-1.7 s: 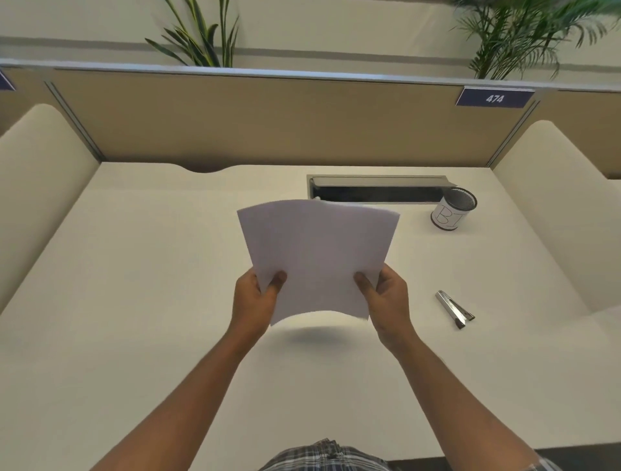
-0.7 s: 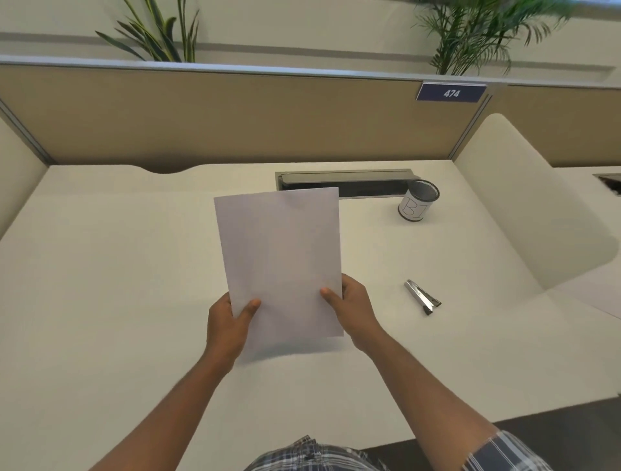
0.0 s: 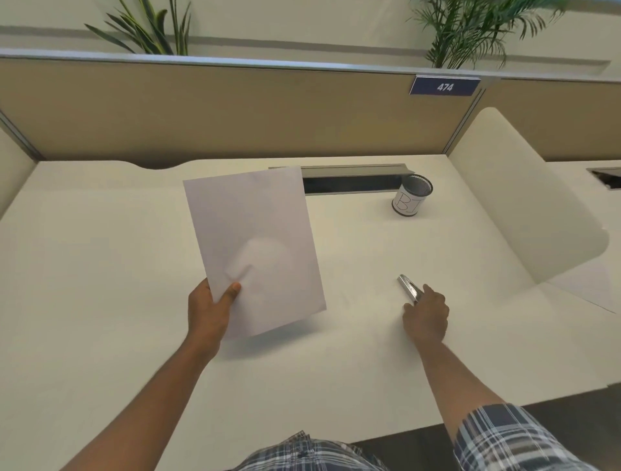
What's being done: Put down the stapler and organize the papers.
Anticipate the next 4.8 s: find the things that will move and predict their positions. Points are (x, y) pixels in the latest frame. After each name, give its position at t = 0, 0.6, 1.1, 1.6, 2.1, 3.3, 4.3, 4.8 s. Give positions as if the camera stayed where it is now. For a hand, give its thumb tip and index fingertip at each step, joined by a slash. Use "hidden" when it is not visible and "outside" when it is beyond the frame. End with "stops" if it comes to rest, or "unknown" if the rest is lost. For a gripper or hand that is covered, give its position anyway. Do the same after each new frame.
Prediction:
white paper sheets: (258, 251) (245, 242) (234, 237) (233, 239) (240, 238) (241, 233) (234, 233) (233, 233)
small metal stapler: (411, 289) (362, 285) (320, 311) (319, 314) (320, 312) (317, 298) (376, 296) (398, 303)
left hand: (237, 282)/(231, 276) (231, 277)/(226, 271) (221, 274)/(216, 266) (216, 275)/(210, 268) (221, 275)/(215, 267) (223, 269)/(218, 262) (219, 269)/(214, 264) (218, 270)/(214, 264)
right hand: (409, 308)/(426, 292) (363, 284)/(373, 272) (314, 300)/(312, 289) (312, 303)/(309, 294) (315, 304)/(310, 294) (312, 296)/(311, 289) (364, 297)/(374, 291) (383, 306)/(400, 300)

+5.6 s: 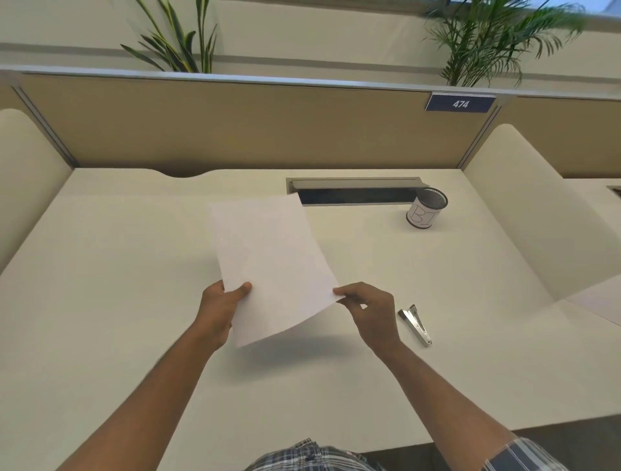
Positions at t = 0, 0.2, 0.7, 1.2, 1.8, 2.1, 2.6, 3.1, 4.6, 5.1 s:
white paper sheets: (272, 264) (277, 287) (298, 299) (306, 318) (306, 291) (296, 295) (303, 286) (302, 273) (244, 209) (239, 203)
left hand: (250, 285)/(247, 281) (247, 277)/(226, 269) (297, 278)/(297, 273) (297, 282)/(300, 285) (304, 290)/(289, 261) (271, 272)/(282, 264) (248, 262)/(261, 254) (251, 280)/(260, 274) (210, 210)/(209, 214) (209, 200)/(205, 202)
right hand: (344, 300)/(336, 292) (330, 292)/(330, 289) (311, 285)/(311, 283) (308, 284)/(307, 291) (317, 261)/(311, 263) (299, 269)/(291, 259) (338, 263)/(343, 253) (336, 284)/(335, 270) (276, 208)/(280, 202) (268, 201)/(273, 199)

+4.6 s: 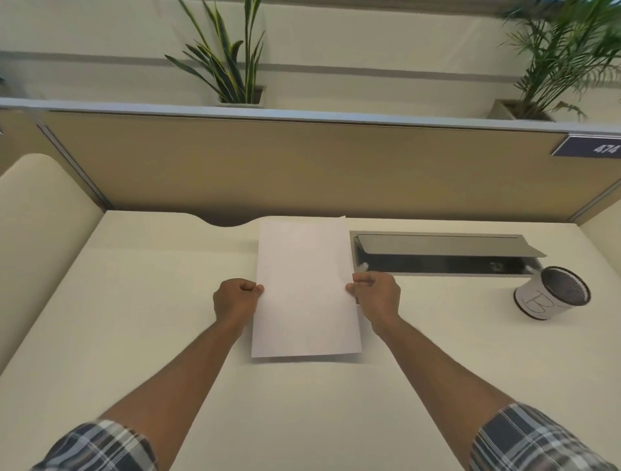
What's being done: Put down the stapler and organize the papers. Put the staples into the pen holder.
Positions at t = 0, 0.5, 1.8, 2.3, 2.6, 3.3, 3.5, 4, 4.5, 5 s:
white paper sheets: (305, 287) (294, 269) (290, 265) stops
left hand: (261, 287)/(260, 294) (259, 263)/(253, 267) (281, 297)/(260, 276) (363, 403)/(341, 355) (419, 428)/(397, 375) (489, 426)/(454, 371) (489, 417)/(461, 369) (486, 416)/(466, 368) stops
right hand: (347, 288)/(352, 280) (331, 268)/(337, 263) (334, 305)/(349, 285) (422, 393)/(431, 359) (511, 440)/(511, 415) (560, 444)/(560, 446) (549, 444)/(556, 444) (532, 440)/(554, 443) (563, 433)/(557, 436) (573, 449)/(552, 435)

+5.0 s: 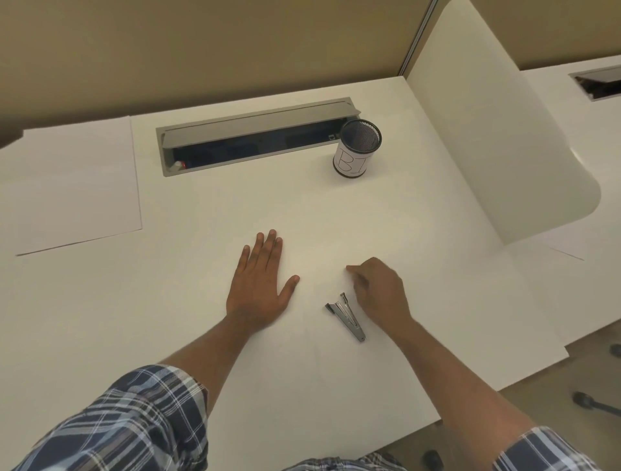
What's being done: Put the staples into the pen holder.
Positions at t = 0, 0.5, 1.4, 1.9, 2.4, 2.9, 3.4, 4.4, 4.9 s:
tiny loose staples: hidden hidden hidden hidden hidden hidden hidden (335, 264) (354, 178)
left hand: (292, 274)/(275, 240) (292, 274)/(275, 239) (292, 274)/(276, 239) (292, 274)/(276, 239) (291, 274)/(275, 240) (292, 274)/(275, 239) (291, 274)/(275, 239) (295, 271)/(278, 236) (306, 242)/(289, 206)
right hand: (360, 277)/(349, 271) (360, 278)/(353, 280) (355, 272)/(351, 276) (355, 269)/(358, 260) (354, 264)/(351, 259) (311, 286)/(330, 281) (312, 289)/(325, 274) (336, 263)/(348, 256) (359, 181)/(362, 174)

